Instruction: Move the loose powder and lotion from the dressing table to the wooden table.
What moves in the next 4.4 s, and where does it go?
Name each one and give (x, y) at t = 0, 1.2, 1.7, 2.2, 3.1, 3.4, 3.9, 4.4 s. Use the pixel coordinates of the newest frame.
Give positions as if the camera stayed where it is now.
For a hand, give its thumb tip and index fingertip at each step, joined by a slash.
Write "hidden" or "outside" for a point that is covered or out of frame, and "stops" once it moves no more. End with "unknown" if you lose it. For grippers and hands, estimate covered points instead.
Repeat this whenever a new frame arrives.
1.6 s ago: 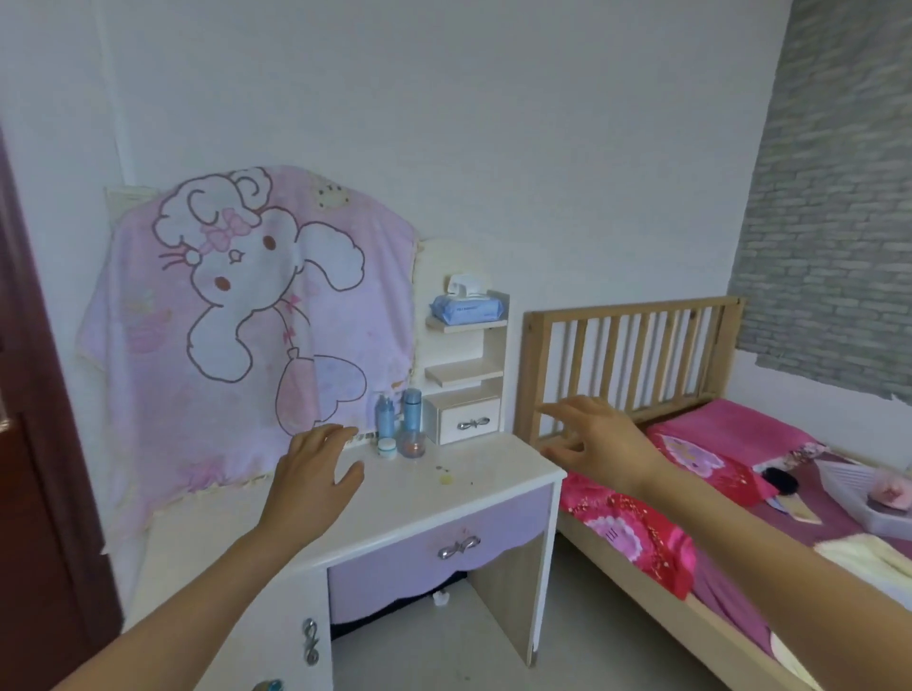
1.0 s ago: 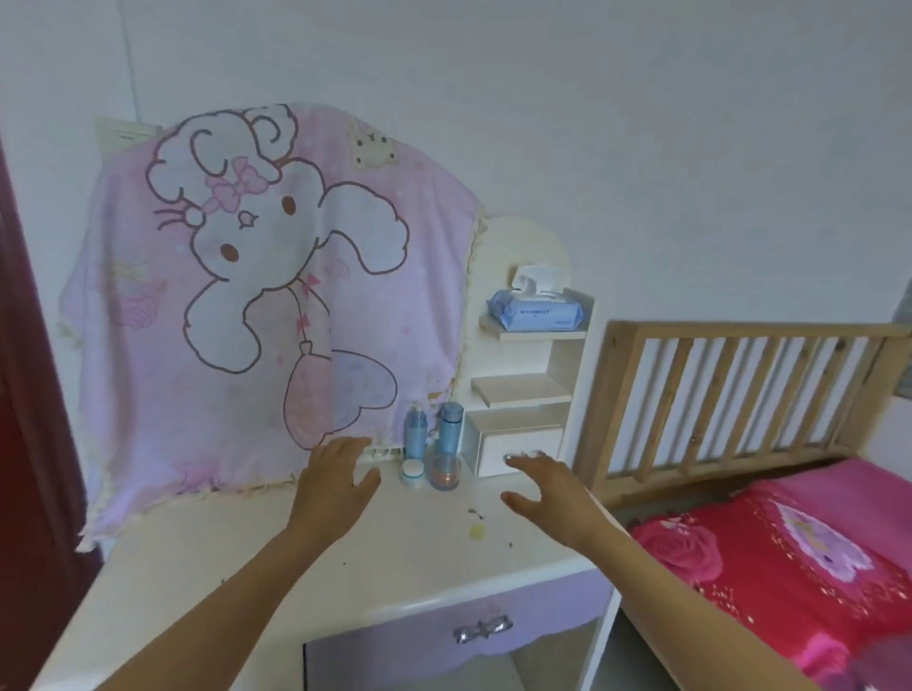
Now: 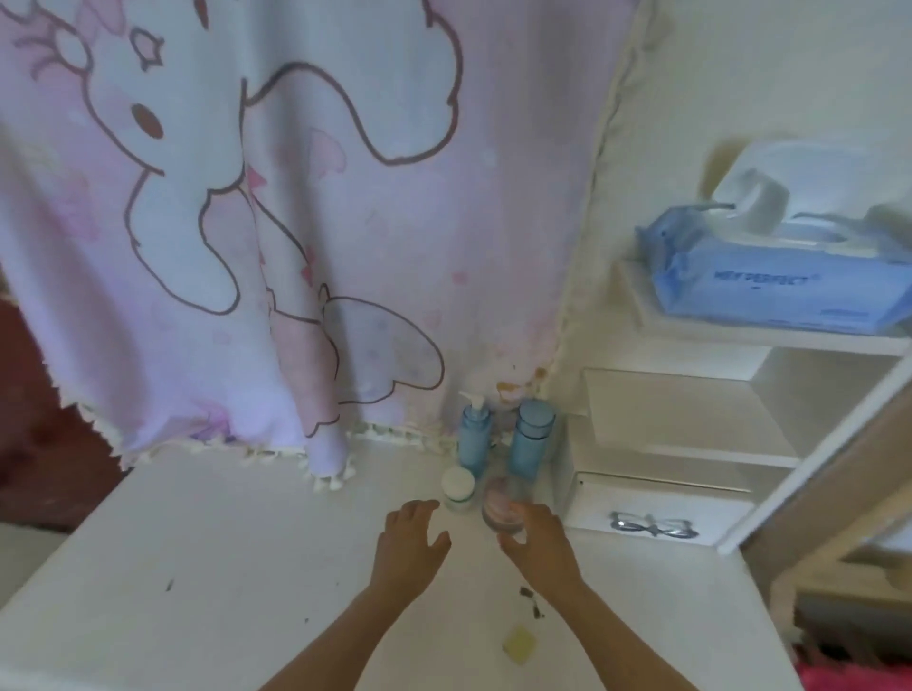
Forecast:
small white-lidded lotion jar: (457, 487) (457, 487) (318, 547) outside hidden hidden hidden hidden
round pink loose powder jar: (503, 504) (499, 507) (411, 513) (254, 671) hidden hidden hidden hidden
left hand: (445, 524)/(436, 492) (470, 495)/(452, 459) (349, 552)/(304, 521) outside unknown
right hand: (498, 532)/(507, 500) (482, 523)/(500, 486) (400, 546)/(399, 494) outside/(218, 652) unknown

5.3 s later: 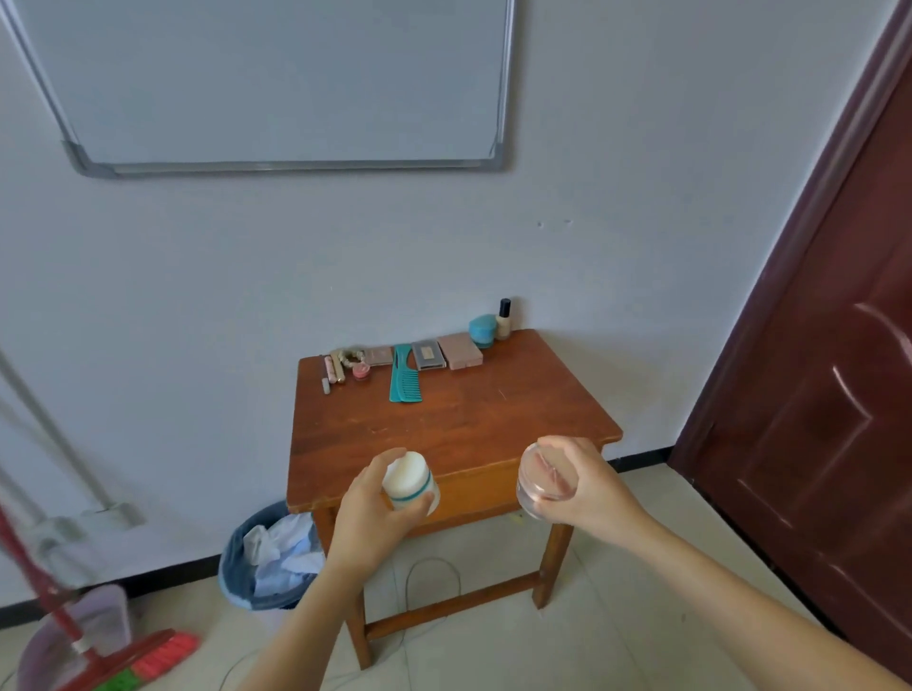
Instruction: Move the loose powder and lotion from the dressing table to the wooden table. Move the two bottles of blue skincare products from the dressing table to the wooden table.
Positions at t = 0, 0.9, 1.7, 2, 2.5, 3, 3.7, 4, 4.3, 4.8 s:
small white-lidded lotion jar: (409, 482) (481, 367) (491, 356) (492, 351) (493, 352) (493, 352) hidden hidden hidden hidden
round pink loose powder jar: (546, 479) (554, 380) (519, 342) (514, 342) (519, 342) (519, 342) hidden hidden hidden hidden
left hand: (431, 493)/(409, 449) (494, 368)/(478, 345) (505, 357)/(485, 344) (499, 349)/(478, 338) (501, 344)/(488, 328) (575, 365)/(574, 346) (884, 675)/outside outside unknown
right hand: (521, 499)/(533, 440) (537, 389)/(545, 361) (514, 351)/(512, 331) (510, 355)/(508, 333) (537, 346)/(541, 328) (619, 383)/(643, 361) outside unknown

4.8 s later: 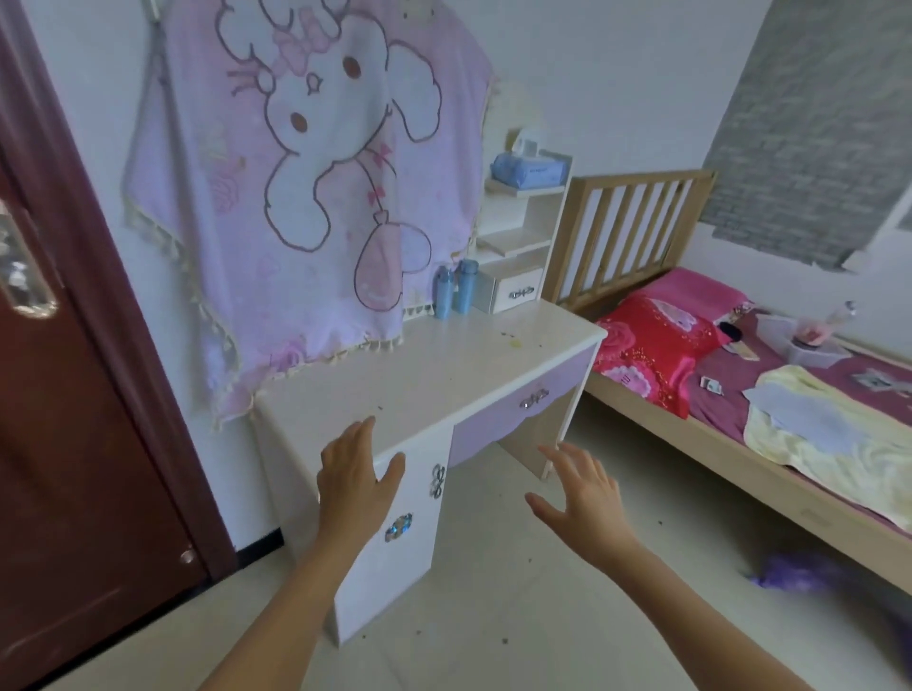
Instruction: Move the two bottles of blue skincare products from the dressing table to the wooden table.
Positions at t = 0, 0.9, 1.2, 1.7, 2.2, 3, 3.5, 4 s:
blue pump bottle: (443, 292) (443, 292) (443, 292) (443, 292) (443, 287) (451, 292) (444, 317) (483, 405)
blue bottle with round cap: (465, 286) (465, 286) (465, 286) (465, 286) (465, 279) (471, 291) (473, 292) (484, 359)
left hand: (407, 449)/(369, 416) (483, 330)/(462, 312) (471, 330)/(452, 318) (459, 301)/(443, 294) (454, 287)/(439, 280) (463, 284)/(445, 281) (455, 306)/(434, 301) (488, 382)/(476, 380)
right hand: (525, 487)/(536, 433) (555, 346)/(559, 320) (526, 336)/(527, 315) (503, 304)/(495, 296) (467, 277)/(469, 262) (471, 288)/(469, 263) (479, 289)/(475, 260) (501, 359)/(494, 320)

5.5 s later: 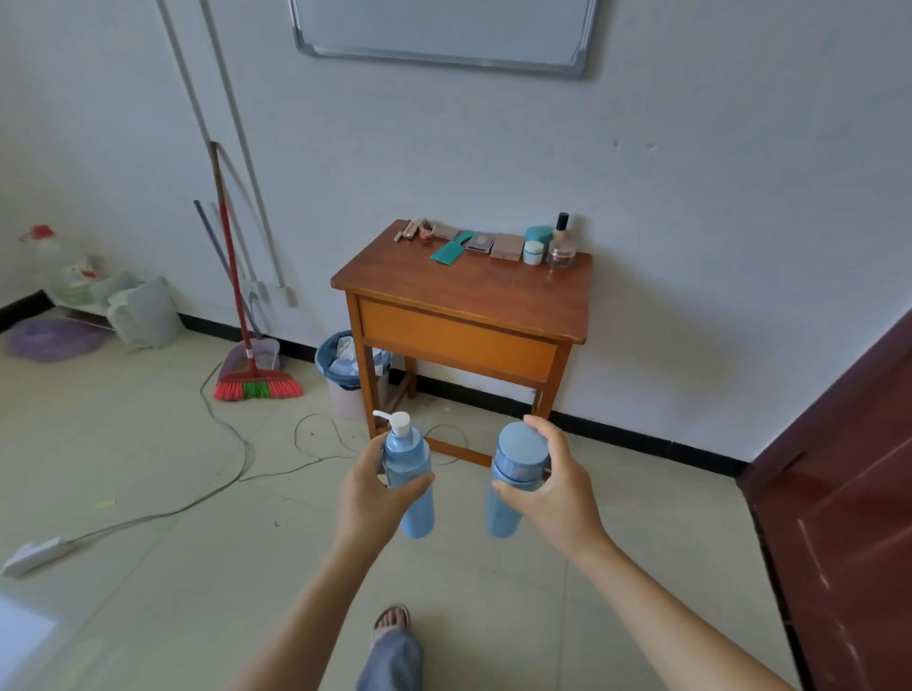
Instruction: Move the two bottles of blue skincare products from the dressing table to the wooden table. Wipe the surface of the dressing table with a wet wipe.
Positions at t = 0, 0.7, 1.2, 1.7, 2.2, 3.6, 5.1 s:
blue pump bottle: (409, 476) (438, 287) (502, 230) (541, 234) (540, 238) (530, 225) hidden
blue bottle with round cap: (514, 476) (511, 297) (559, 230) (577, 229) (566, 228) (550, 221) hidden
left hand: (430, 475)/(409, 436) (452, 292)/(440, 269) (512, 236)/(501, 217) (550, 239)/(541, 224) (548, 241)/(537, 226) (514, 235)/(518, 238) outside
right hand: (489, 482)/(519, 418) (499, 306)/(530, 267) (547, 233)/(572, 206) (565, 236)/(583, 215) (554, 235)/(570, 216) (548, 260)/(578, 246) unknown

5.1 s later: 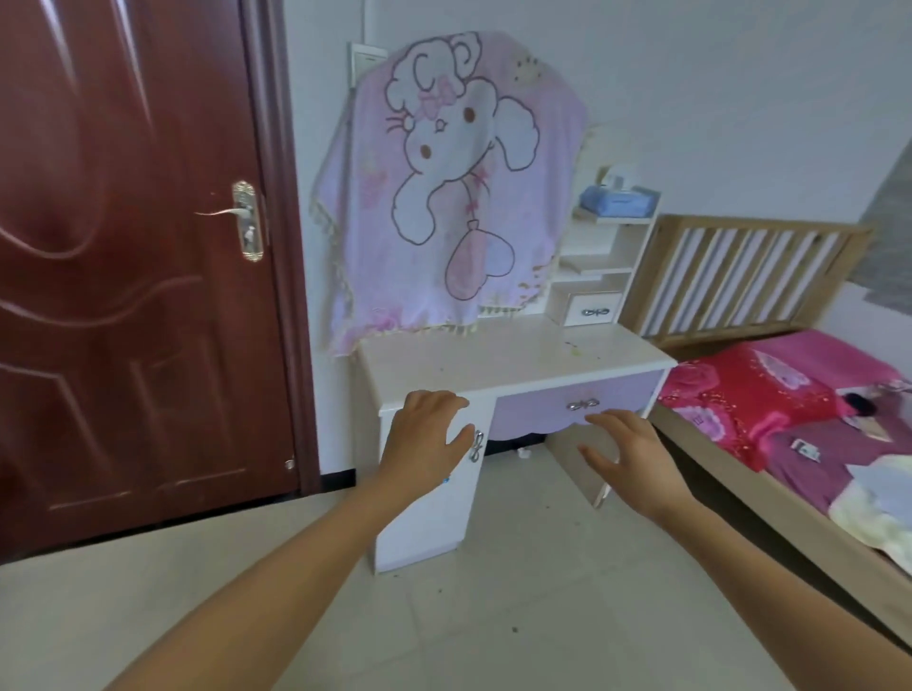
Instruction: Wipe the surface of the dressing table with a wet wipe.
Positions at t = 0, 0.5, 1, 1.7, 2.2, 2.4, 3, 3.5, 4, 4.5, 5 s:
white wet wipe: hidden hidden hidden hidden hidden hidden hidden hidden hidden (624, 181) (657, 154)
left hand: (468, 418)/(465, 394) (514, 266)/(503, 263) (607, 243)/(601, 236) (613, 179)/(606, 170) (620, 181)/(603, 186) (624, 185)/(605, 182) (628, 192)/(600, 185) (613, 197)/(598, 185) (618, 195)/(599, 188) (615, 195)/(602, 184) (624, 194)/(605, 191)
right hand: (581, 450)/(586, 419) (600, 271)/(605, 247) (694, 228)/(698, 211) (675, 170)/(669, 165) (637, 184)/(638, 188) (624, 188)/(620, 192) (614, 190)/(625, 191) (615, 190)/(627, 189) (617, 189)/(626, 185) (629, 173)/(637, 171) (658, 139)/(662, 141)

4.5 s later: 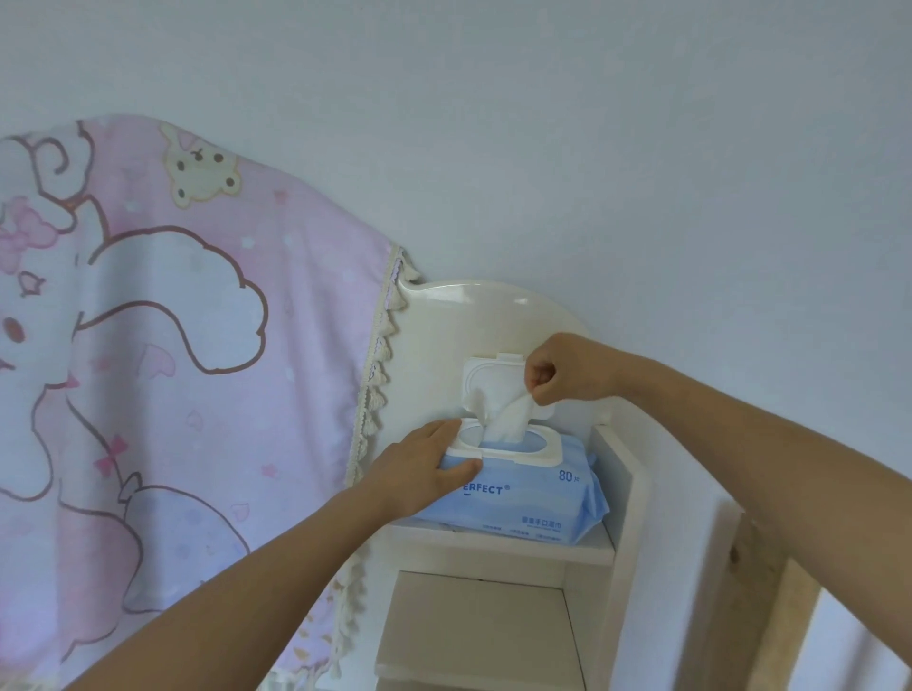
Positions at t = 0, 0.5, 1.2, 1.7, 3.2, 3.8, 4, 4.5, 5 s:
white wet wipe: (509, 417) (584, 349) (388, 535) outside outside outside outside outside outside
left hand: (480, 455)/(470, 415) (489, 461)/(471, 436) (339, 492)/(349, 485) (178, 656)/(164, 679) outside outside outside outside outside
right hand: (537, 394)/(544, 394) (585, 306)/(582, 312) (426, 496)/(425, 512) outside/(226, 659) outside outside outside outside outside

